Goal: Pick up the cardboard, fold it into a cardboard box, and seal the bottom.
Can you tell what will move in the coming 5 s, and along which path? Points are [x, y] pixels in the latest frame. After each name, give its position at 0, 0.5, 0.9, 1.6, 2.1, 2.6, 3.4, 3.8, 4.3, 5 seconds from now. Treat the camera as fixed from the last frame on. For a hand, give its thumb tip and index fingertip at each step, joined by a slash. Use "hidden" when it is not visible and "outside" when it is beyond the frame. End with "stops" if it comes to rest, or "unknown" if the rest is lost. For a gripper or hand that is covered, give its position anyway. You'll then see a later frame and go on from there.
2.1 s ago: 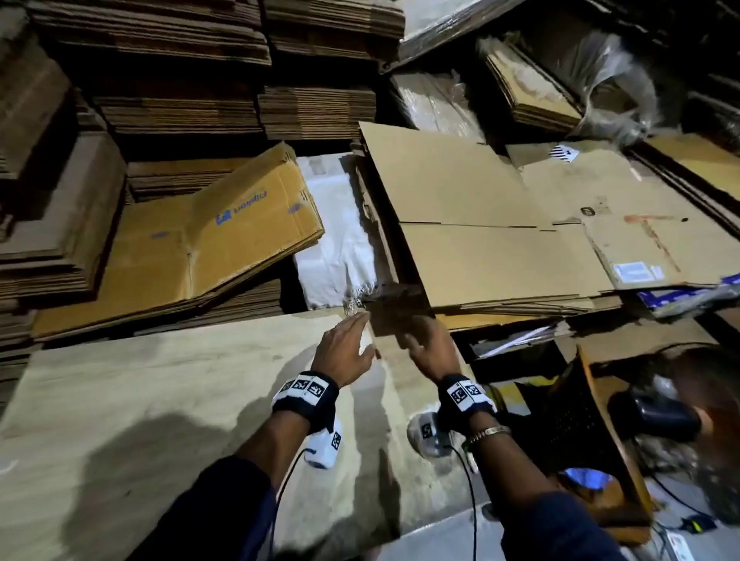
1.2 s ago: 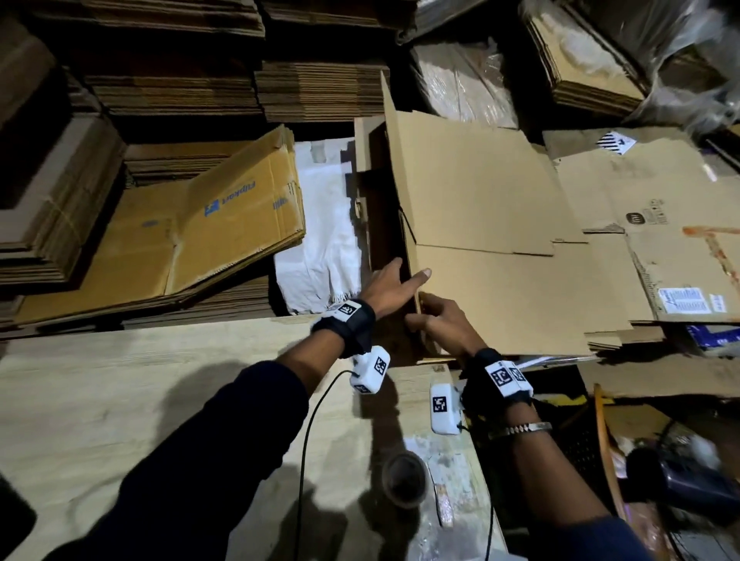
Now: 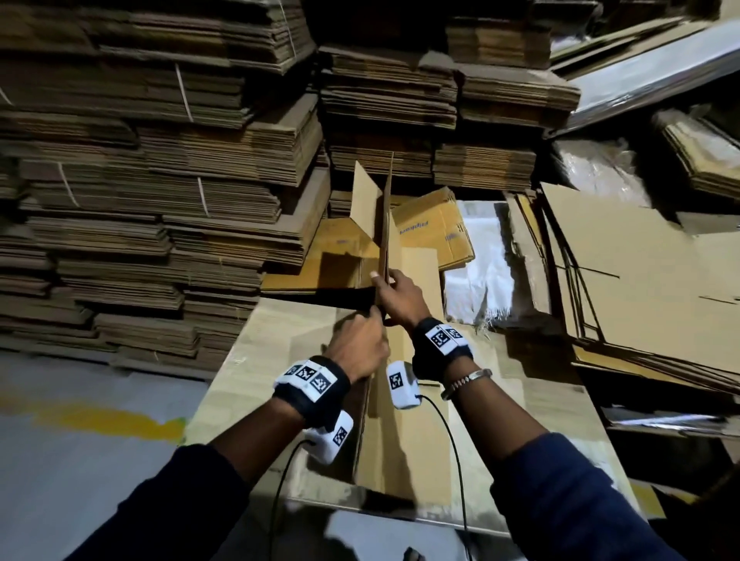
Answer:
plain brown cardboard box: [393, 335] [390, 347] [397, 341] [374, 366] [371, 363] [365, 369] [366, 363] [370, 365] [374, 353] [373, 354]
left hand: [376, 338]/[376, 324] [386, 314]/[367, 311] [367, 358]/[368, 325] [313, 301]/[310, 276] [300, 341]/[285, 303] [329, 417]/[320, 394] [327, 397]/[301, 406] [327, 354]/[309, 351] [333, 335]/[321, 313] [328, 317]/[324, 302]
right hand: [375, 268]/[382, 272] [401, 301]/[395, 312] [439, 296]/[437, 305] [482, 380]/[484, 374] [485, 410]/[496, 383] [442, 430]/[436, 402] [421, 413]/[443, 386] [424, 392]/[441, 374] [413, 320]/[428, 296] [395, 232]/[414, 227]

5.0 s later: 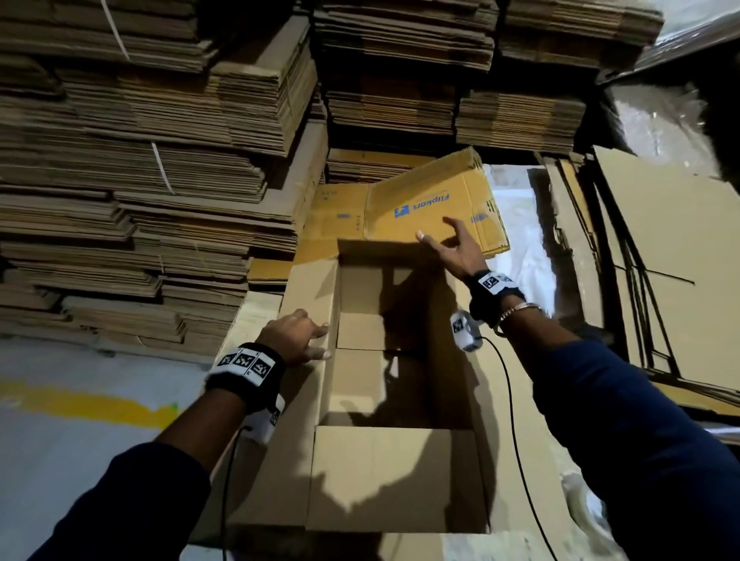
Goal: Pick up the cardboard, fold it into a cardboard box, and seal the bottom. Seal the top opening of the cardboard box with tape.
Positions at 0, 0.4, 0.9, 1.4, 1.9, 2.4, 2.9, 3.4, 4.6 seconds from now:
plain brown cardboard box: [387, 387] [380, 381] [403, 395] [407, 395] [372, 393] [377, 388] [393, 383] stops
roll of clear tape: [587, 509] [587, 509] [587, 509] [587, 509] [587, 509] [587, 509] [587, 509] [605, 509] [537, 349]
left hand: [330, 351]/[324, 324] [299, 356]/[271, 323] [357, 344]/[358, 288] [379, 416]/[380, 363] [378, 414]/[379, 364] [383, 412]/[382, 365] [607, 485]/[599, 448] [620, 551]/[619, 526] [554, 376]/[548, 363]
right hand: [420, 234]/[444, 221] [408, 329]/[413, 298] [438, 338]/[457, 317] [529, 423]/[546, 441] [415, 438]/[427, 422] [403, 450]/[425, 417] [548, 490]/[549, 480] [622, 549]/[638, 525] [575, 361]/[574, 361]

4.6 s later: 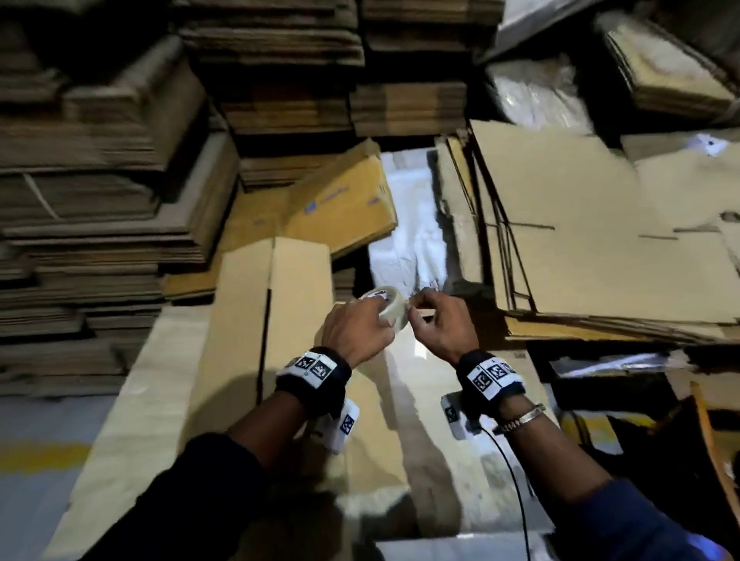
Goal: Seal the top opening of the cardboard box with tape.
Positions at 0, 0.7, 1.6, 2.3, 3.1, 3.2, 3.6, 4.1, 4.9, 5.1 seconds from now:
plain brown cardboard box: [266, 364] [266, 364] [266, 364] [266, 364] [266, 364] [266, 364] [277, 349] [275, 357] [265, 358] [265, 356]
roll of clear tape: [387, 308] [269, 294] [274, 298] [263, 283] [271, 287] [270, 286] [261, 287] [264, 303] [265, 331] [256, 344]
left hand: [385, 325]/[385, 316] [256, 288]/[257, 288] [260, 295]/[263, 281] [265, 270]/[266, 275] [273, 275]/[275, 285] [272, 273]/[275, 282] [260, 277]/[268, 287] [262, 292]/[272, 301] [255, 321]/[271, 335] [245, 328]/[261, 356]
right hand: [411, 310]/[410, 311] [270, 276]/[279, 280] [270, 267]/[272, 272] [275, 239]/[279, 245] [278, 238]/[273, 242] [268, 242]/[274, 251] [263, 250]/[281, 261] [266, 267]/[275, 248] [265, 308]/[272, 284] [263, 309]/[269, 283]

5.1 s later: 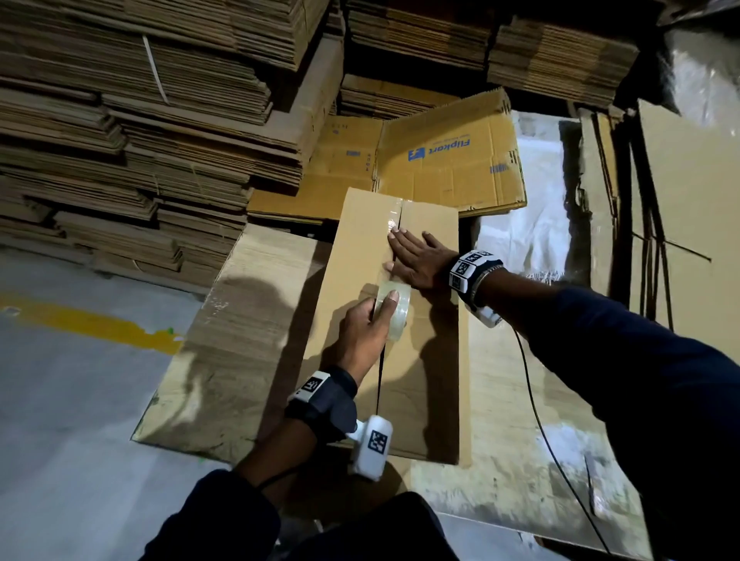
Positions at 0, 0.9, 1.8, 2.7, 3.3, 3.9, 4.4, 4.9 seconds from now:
plain brown cardboard box: [385, 318] [387, 321] [391, 338] [389, 346] [396, 327] [401, 322] stops
roll of clear tape: [393, 309] [386, 368] [378, 429] [363, 489] [365, 463] stops
left hand: [396, 293]/[393, 322] [399, 360]/[398, 374] [391, 427]/[393, 438] [372, 474]/[365, 460] [379, 436]/[379, 446] [471, 505]/[478, 505] [505, 522]/[508, 482] [508, 526]/[510, 485]
right hand: [387, 265]/[389, 235] [378, 311]/[384, 275] [372, 376]/[378, 326] [365, 425]/[378, 369] [370, 422]/[382, 368] [485, 474]/[489, 435] [585, 516]/[603, 493] [575, 509]/[583, 516]

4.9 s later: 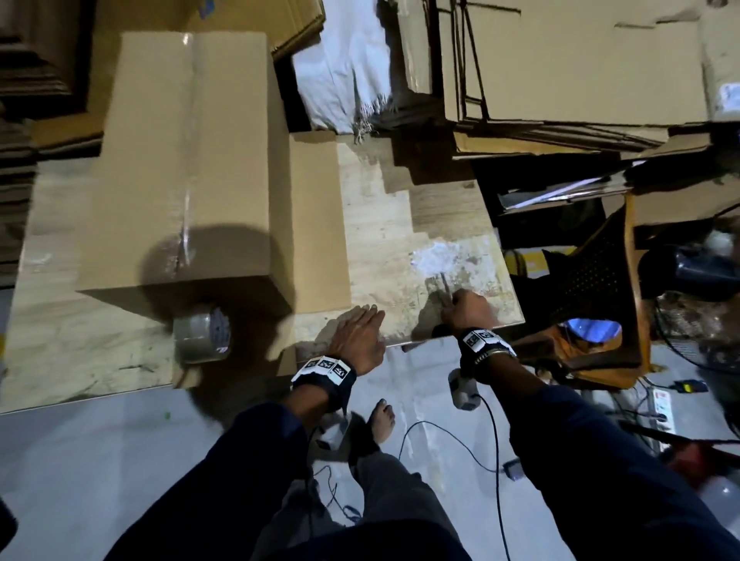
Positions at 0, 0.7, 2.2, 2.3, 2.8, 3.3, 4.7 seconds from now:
plain brown cardboard box: [191, 179] [191, 179] [191, 179] [191, 179] [191, 179] [184, 201] [174, 208]
roll of clear tape: [202, 334] [192, 322] [209, 347] [210, 346] [201, 356] [174, 372] [110, 339]
small utility knife: [446, 289] [222, 238] [206, 303] [213, 304] [227, 308] [158, 251] [190, 219]
left hand: [381, 339]/[380, 308] [183, 321]/[173, 313] [179, 321]/[191, 319] [180, 321]/[193, 319] [170, 330]/[184, 330] [144, 349]/[159, 349] [86, 322]/[102, 309]
right hand: [444, 304]/[453, 308] [221, 266]/[227, 253] [216, 314]/[201, 306] [224, 315]/[208, 307] [234, 317]/[228, 304] [121, 296]/[179, 237] [85, 264]/[128, 276]

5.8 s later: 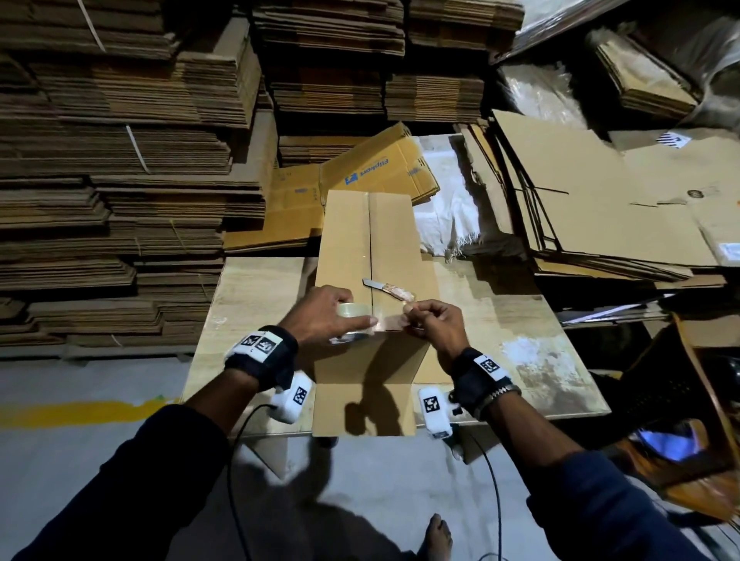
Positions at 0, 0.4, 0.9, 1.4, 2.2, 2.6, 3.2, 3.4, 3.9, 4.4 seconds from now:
roll of clear tape: [353, 320] [283, 320] [292, 332] [292, 335] [291, 337] [291, 338] [293, 339] [294, 341] [301, 346] [321, 353]
left hand: [377, 323]/[352, 322] [312, 319]/[272, 320] [312, 321]/[278, 334] [312, 322]/[293, 331] [311, 321]/[288, 338] [314, 321]/[286, 331] [313, 320]/[288, 336] [315, 322]/[292, 334] [320, 327]/[298, 342] [339, 333]/[317, 353]
right hand: [407, 311]/[407, 314] [447, 330]/[445, 331] [440, 334]/[439, 336] [439, 338]/[440, 339] [310, 328]/[305, 299] [334, 331]/[325, 304] [400, 347]/[389, 316] [398, 342]/[400, 306] [404, 334]/[440, 299] [445, 339]/[456, 338]

